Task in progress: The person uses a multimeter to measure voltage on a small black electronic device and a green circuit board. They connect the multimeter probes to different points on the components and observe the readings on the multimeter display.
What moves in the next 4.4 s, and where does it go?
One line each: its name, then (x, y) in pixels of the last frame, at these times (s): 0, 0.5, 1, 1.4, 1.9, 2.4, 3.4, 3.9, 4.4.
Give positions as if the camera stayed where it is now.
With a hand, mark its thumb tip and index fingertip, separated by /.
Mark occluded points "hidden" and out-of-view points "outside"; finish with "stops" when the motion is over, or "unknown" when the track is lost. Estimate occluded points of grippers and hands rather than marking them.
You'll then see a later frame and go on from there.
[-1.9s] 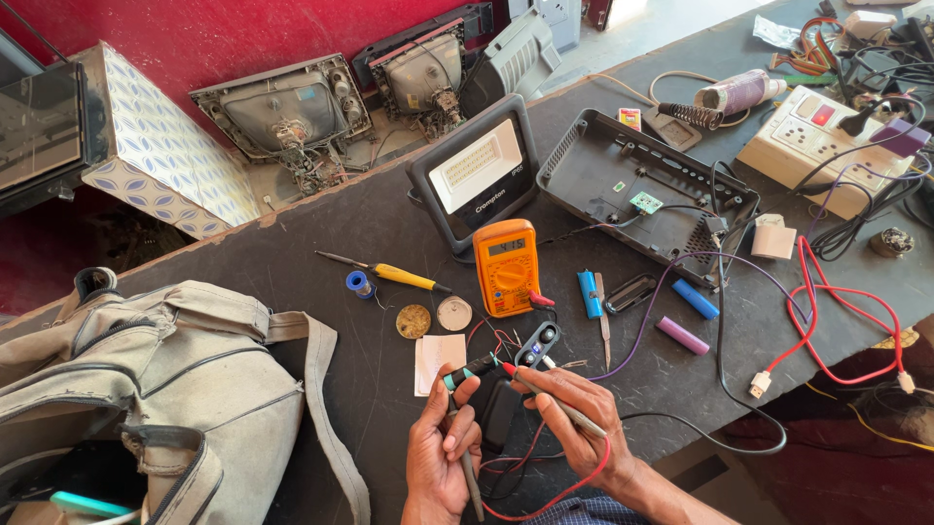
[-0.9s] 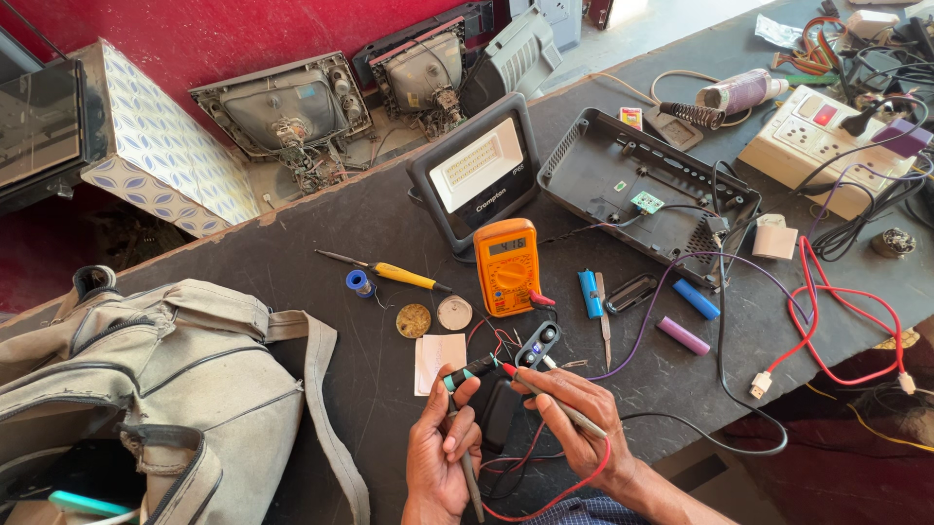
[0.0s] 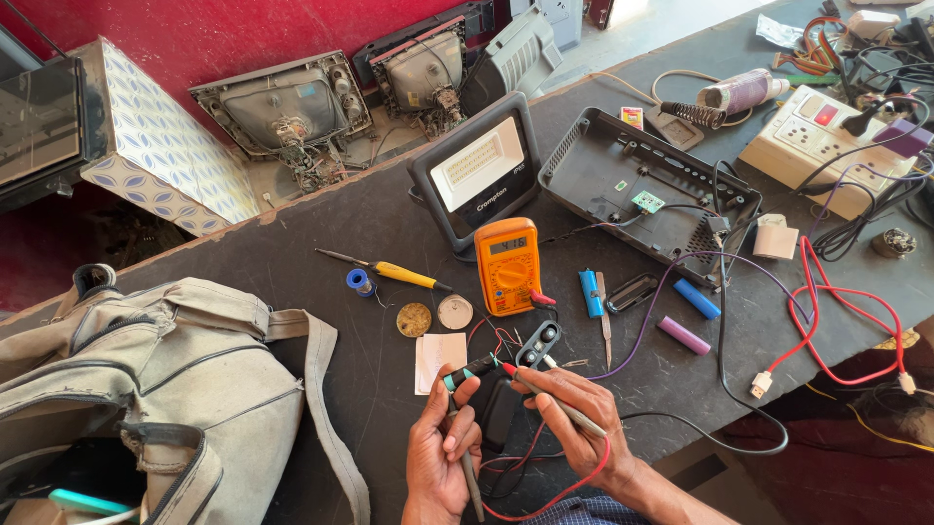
red multimeter probe: (555, 401) (554, 400) (555, 400) (553, 401) (554, 401) (554, 401) (518, 495) (529, 483) (529, 483)
black multimeter probe: (466, 459) (465, 460) (465, 460) (464, 461) (465, 461) (464, 462) (440, 431) (431, 427) (422, 422)
left hand: (435, 386)/(449, 366) (435, 385)/(449, 366) (435, 385)/(449, 365) (434, 386)/(447, 367) (436, 386)/(449, 367) (435, 386)/(449, 367) (429, 375)/(424, 347) (463, 388)/(439, 360) (549, 380)/(520, 350)
right hand: (541, 394)/(520, 369) (541, 393)/(519, 368) (540, 394)/(519, 369) (539, 394)/(518, 369) (541, 394)/(520, 369) (540, 394)/(519, 369) (525, 513)/(481, 481) (563, 446)/(525, 422) (571, 354)/(563, 321)

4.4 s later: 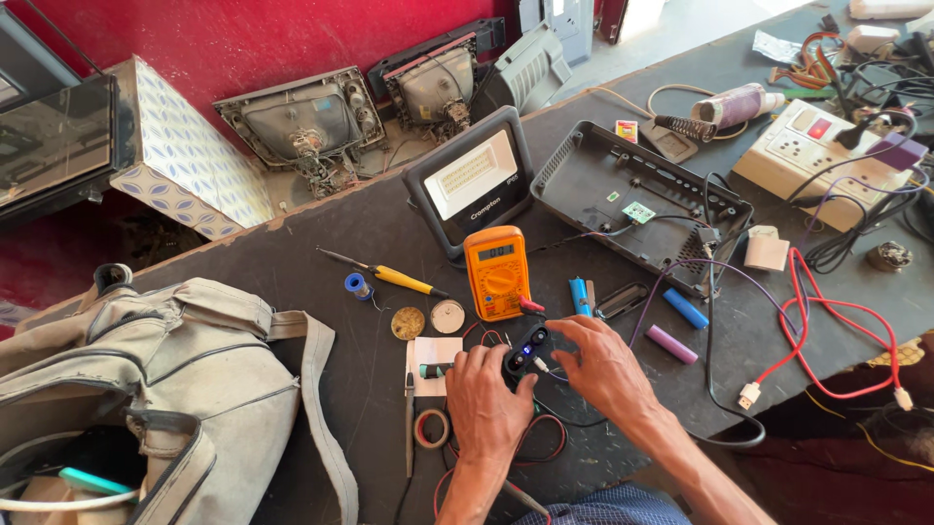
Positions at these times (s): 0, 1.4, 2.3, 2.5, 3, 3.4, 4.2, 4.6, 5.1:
black earbud charging tray with green circuit board: (527, 351) (537, 347) (543, 356) (544, 357) (545, 355) (546, 355) (550, 348) (550, 344) (552, 335)
purple USB cable: (705, 261) (702, 257) (703, 283) (697, 276) (685, 270) (685, 271) (684, 253) (658, 246) (657, 232)
left hand: (532, 378)/(505, 349) (516, 369)/(508, 350) (536, 370)/(517, 347) (536, 372)/(517, 355) (534, 373)/(523, 365) (534, 377)/(522, 374) (534, 361)/(528, 338) (542, 362)/(546, 355) (540, 353)/(545, 340)
right hand: (554, 355)/(548, 322) (554, 362)/(550, 326) (562, 375)/(570, 358) (563, 373)/(573, 358) (555, 376)/(568, 336) (559, 368)/(577, 326) (568, 354)/(584, 301) (566, 342)/(583, 286) (554, 367)/(557, 352)

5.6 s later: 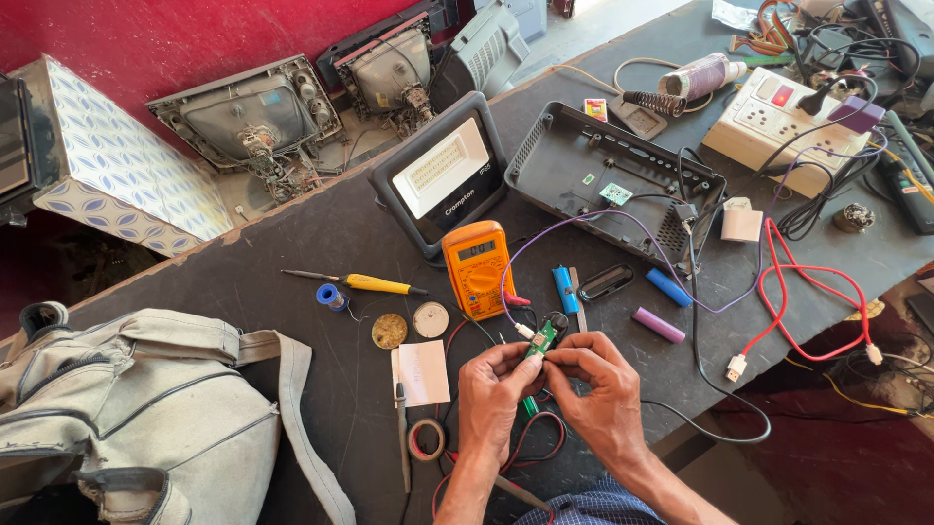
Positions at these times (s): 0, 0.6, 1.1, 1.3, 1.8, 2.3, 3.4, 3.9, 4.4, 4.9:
black earbud charging tray with green circuit board: (543, 341) (544, 342) (544, 346) (543, 350) (536, 347) (519, 355) (520, 351) (531, 347) (552, 346) (551, 341)
purple USB cable: (642, 222) (652, 224) (657, 225) (653, 226) (651, 227) (656, 219) (663, 217) (662, 228) (659, 236) (649, 231)
black earbud: hidden hidden hidden hidden (561, 335) hidden hidden (662, 227) stops
left hand: (535, 357)/(539, 346) (527, 353)/(539, 344) (536, 365)/(542, 349) (553, 382)/(545, 352) (543, 375)/(551, 363) (521, 373)/(533, 359) (523, 377)/(535, 362) (540, 375)/(538, 359) (542, 369)/(540, 348) (541, 362)/(532, 341)
right hand: (548, 366)/(548, 353) (572, 348)/(577, 321) (570, 348)/(563, 332) (574, 348)/(564, 334) (576, 338)/(566, 324) (533, 384)/(528, 358) (665, 242)/(652, 223) (614, 290)/(611, 275) (553, 370)/(556, 356) (554, 367)/(563, 361)

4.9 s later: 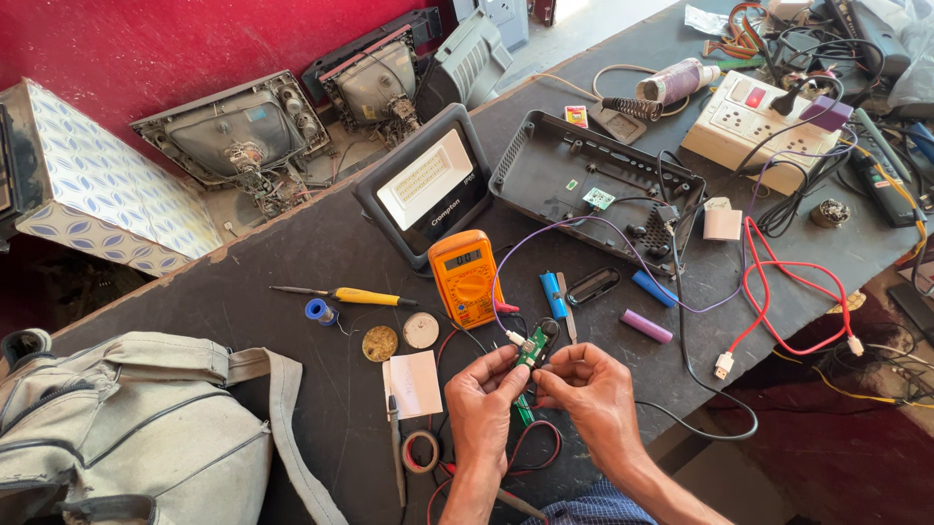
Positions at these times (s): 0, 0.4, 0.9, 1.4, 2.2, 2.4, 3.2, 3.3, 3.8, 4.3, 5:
red multimeter probe: (505, 497) (505, 497) (505, 497) (505, 497) (505, 497) (505, 497) (505, 497) (505, 497) (505, 497) outside (643, 410)
black multimeter probe: (397, 449) (397, 449) (397, 449) (397, 449) (397, 449) (397, 449) (397, 449) (397, 449) (397, 449) (381, 444) (367, 465)
purple USB cable: (625, 236) (631, 237) (632, 235) (632, 237) (637, 237) (637, 236) (657, 233) (651, 232) stops
left hand: (526, 367)/(517, 347) (529, 366)/(527, 347) (531, 359)/(535, 348) (529, 360)/(532, 351) (509, 354)/(522, 350) (529, 365)/(526, 349) (539, 376)/(521, 338) (532, 374)/(515, 336) (408, 479)/(418, 448) (390, 477)/(398, 444) (347, 458)/(354, 437)
right hand: (539, 372)/(548, 365) (549, 373)/(547, 359) (545, 370)/(546, 362) (544, 369)/(545, 366) (555, 387)/(549, 369) (564, 392)/(562, 347) (559, 372)/(564, 343) (558, 372)/(560, 345) (548, 454)/(538, 437) outside (616, 406)/(653, 398)

